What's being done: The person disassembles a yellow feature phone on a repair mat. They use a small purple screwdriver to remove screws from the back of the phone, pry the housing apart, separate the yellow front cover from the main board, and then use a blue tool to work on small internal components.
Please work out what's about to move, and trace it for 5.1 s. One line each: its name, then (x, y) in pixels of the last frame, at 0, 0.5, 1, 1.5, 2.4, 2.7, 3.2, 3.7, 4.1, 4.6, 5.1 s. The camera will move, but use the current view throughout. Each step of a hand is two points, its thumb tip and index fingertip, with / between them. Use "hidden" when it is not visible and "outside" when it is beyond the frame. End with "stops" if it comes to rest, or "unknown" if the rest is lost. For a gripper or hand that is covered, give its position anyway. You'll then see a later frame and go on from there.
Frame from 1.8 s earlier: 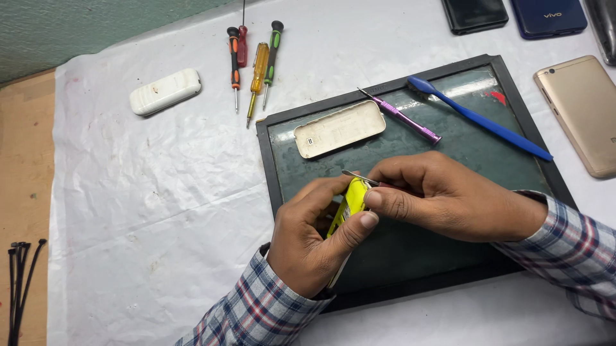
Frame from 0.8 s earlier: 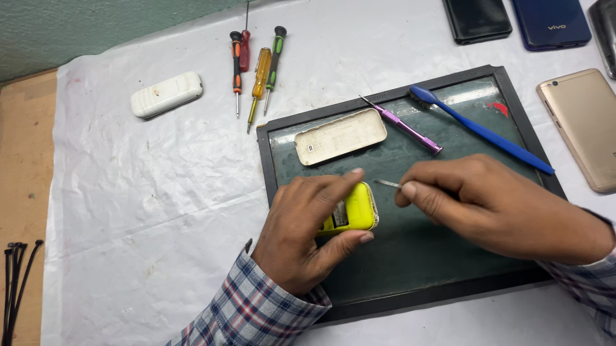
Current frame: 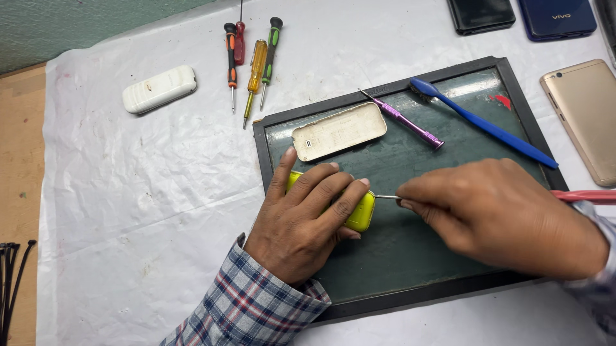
yellow phone housing: (345, 204) (346, 189) (349, 173) (303, 191) (315, 192) (313, 190) (329, 189) stops
white phone body with blue circuit board: (365, 189) (356, 174) (357, 159) (318, 183) hidden hidden hidden hidden hidden hidden hidden
long red screwdriver: (563, 196) (424, 211) (431, 215) (370, 225) (365, 237) (361, 232) (371, 215) (371, 224) (367, 219) (373, 210) (369, 205)
left hand: (357, 232)/(368, 183) (360, 230)/(381, 184) (343, 190)/(346, 213) (329, 192)/(317, 171) (350, 201)/(327, 172) (346, 201)/(319, 171) (363, 234)/(323, 157) (357, 229)/(317, 150) stops
right hand: (407, 210)/(397, 195) (386, 241)/(393, 205) (394, 217)/(398, 200) (384, 244)/(388, 237) (378, 252)/(381, 254) (391, 251)/(374, 225) (379, 231)/(377, 226) (381, 243)/(378, 239) (401, 238)/(384, 215) (381, 224)/(376, 223) (400, 221)/(384, 198)

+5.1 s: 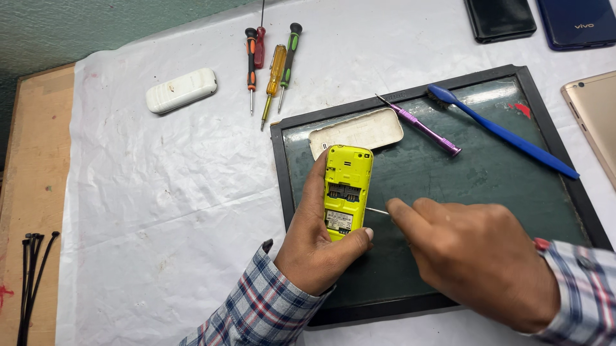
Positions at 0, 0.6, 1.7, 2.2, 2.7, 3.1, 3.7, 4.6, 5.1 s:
yellow phone housing: (346, 193) (350, 197) (350, 199) (352, 201) (349, 199) (351, 198) (350, 200) (351, 199) (338, 181)
long red screwdriver: (382, 211) (388, 218) (389, 200) (398, 197) (390, 192) (401, 182) (402, 178) (396, 178) (552, 198)
left hand: (366, 236)/(327, 155) (360, 238)/(327, 152) (362, 242)/(331, 151) (351, 243)/(335, 146) (348, 242)/(333, 147) (355, 240)/(340, 158) (357, 241)/(337, 158) (357, 242)/(339, 158) (346, 206)/(332, 161)
right hand: (413, 228)/(397, 205) (396, 228)/(382, 236) (407, 219)/(399, 197) (414, 209)/(402, 216) (419, 213)/(403, 188) (408, 198)/(402, 197) (407, 199)/(406, 196) (425, 198)/(406, 181) (417, 186)/(414, 170)

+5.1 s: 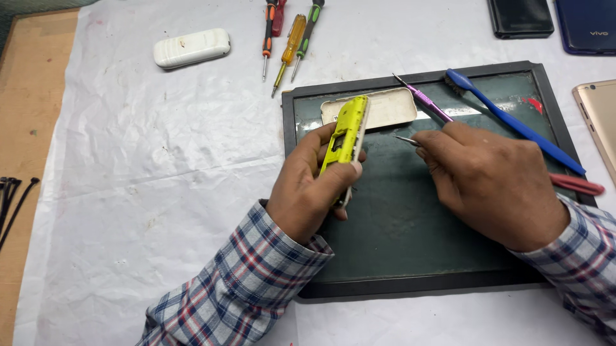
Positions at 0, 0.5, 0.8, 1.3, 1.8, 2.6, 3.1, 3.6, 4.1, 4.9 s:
yellow phone housing: (346, 144) (339, 144) (336, 143) (340, 141) (347, 144) (354, 154) (360, 153) (361, 148) (351, 147) (304, 130)
white phone body with blue circuit board: (359, 146) (349, 143) (346, 141) (349, 139) (357, 142) (359, 150) (373, 147) (376, 138) (385, 131) (397, 139)
long red screwdriver: (560, 181) (491, 109) (498, 40) (470, 38) (459, 45) stops
left hand: (353, 166)/(340, 128) (343, 144)/(343, 133) (345, 148)/(342, 132) (355, 152)/(337, 124) (361, 156)/(353, 129) (370, 178)/(350, 132) (377, 172)/(367, 125) (379, 163)/(365, 123) (364, 159)/(353, 130) (299, 133)/(298, 111)
right hand: (426, 158)/(424, 143) (483, 123)/(463, 112) (491, 89)/(480, 74) (490, 80)/(477, 70) (491, 73)/(487, 50) (383, 196)/(368, 157) (392, 190)/(376, 139) (397, 184)/(378, 135) (422, 160)/(394, 136) (437, 135)/(406, 137)

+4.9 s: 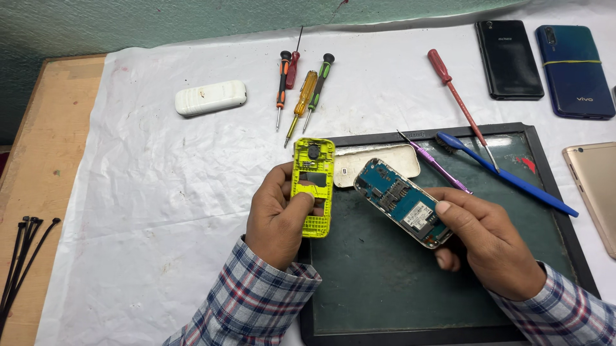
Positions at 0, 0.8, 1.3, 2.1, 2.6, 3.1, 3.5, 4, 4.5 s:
yellow phone housing: (312, 187) (316, 195) (319, 198) (331, 208) (360, 248) (368, 256) (375, 257) (380, 256) (385, 265)
small purple screwdriver: (437, 166) (437, 166) (437, 166) (437, 166) (437, 166) (433, 169) (445, 180) (451, 167) (483, 174)
small black oval speaker: (314, 151) (330, 164) (335, 169) (353, 186) (386, 239) (393, 245) (396, 246) stops
tiny metal vibration motor: (307, 164) (318, 175) (324, 179) (340, 193) (372, 241) (380, 246) (383, 247) (386, 244) (388, 252)
left hand: (307, 193)/(306, 168) (307, 197)/(310, 174) (312, 200)/(314, 176) (321, 214)/(327, 192) (367, 261)/(368, 224) (362, 284)/(369, 231) (371, 285)/(366, 234) (385, 283)/(368, 231) (401, 298)/(372, 230)
right hand: (441, 202)/(410, 197) (438, 211)/(419, 195) (418, 242)/(417, 191) (432, 232)/(425, 181) (479, 175)/(483, 156) (446, 184)/(456, 178) (466, 172)/(477, 171) (456, 178)/(468, 173) (481, 181)/(491, 170)

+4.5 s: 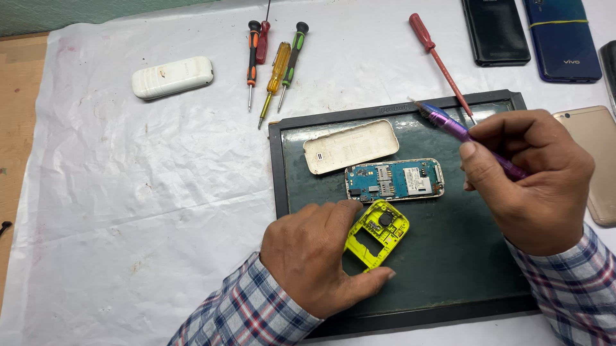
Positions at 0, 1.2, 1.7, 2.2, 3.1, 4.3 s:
yellow phone housing: (371, 241) (390, 263) (394, 254) (395, 253) (396, 255) (384, 258)
small purple screwdriver: (469, 139) (446, 185) (451, 206) (438, 207) (428, 194) (384, 238)
small black oval speaker: (386, 219) (365, 228) stops
tiny metal vibration motor: (372, 227) (369, 244) (371, 239) (372, 238) (372, 240) hidden
left hand: (388, 273)/(355, 206) (383, 282)/(366, 203) (390, 276)/(364, 202) (394, 277)/(368, 204) stops
right hand: (468, 145)/(478, 133) (439, 196)/(436, 181) (440, 207)/(429, 207) (420, 215)/(417, 218) (423, 195)/(411, 206) (395, 251)/(382, 230)

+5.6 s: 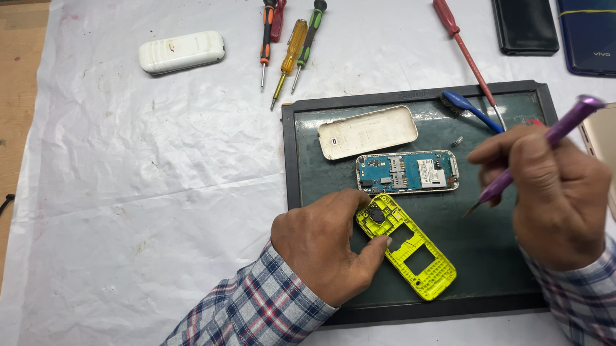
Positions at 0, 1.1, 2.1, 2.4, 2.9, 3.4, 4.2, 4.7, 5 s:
small purple screwdriver: (534, 154) (457, 213) (443, 162) (446, 162) (446, 161) (453, 160) (474, 156) (497, 155) (490, 133)
small black oval speaker: (377, 214) (383, 215) (383, 215) (383, 215) (381, 214) (377, 218) (356, 182) (344, 184) (340, 181)
left hand: (386, 240)/(365, 200) (399, 260)/(374, 204) (400, 259)/(372, 201) (398, 259)/(370, 201) (398, 257)/(377, 200) (384, 231)/(377, 210) (346, 186)/(342, 187) (336, 188)/(326, 189) (335, 186)/(325, 182)
right hand: (530, 140)/(485, 156) (415, 224)/(413, 203) (436, 159)/(414, 176) (438, 160)/(417, 176) (437, 160)/(414, 176) (443, 160)/(418, 175) (470, 150)/(439, 165) (474, 160)/(487, 124) (489, 156)/(500, 147)

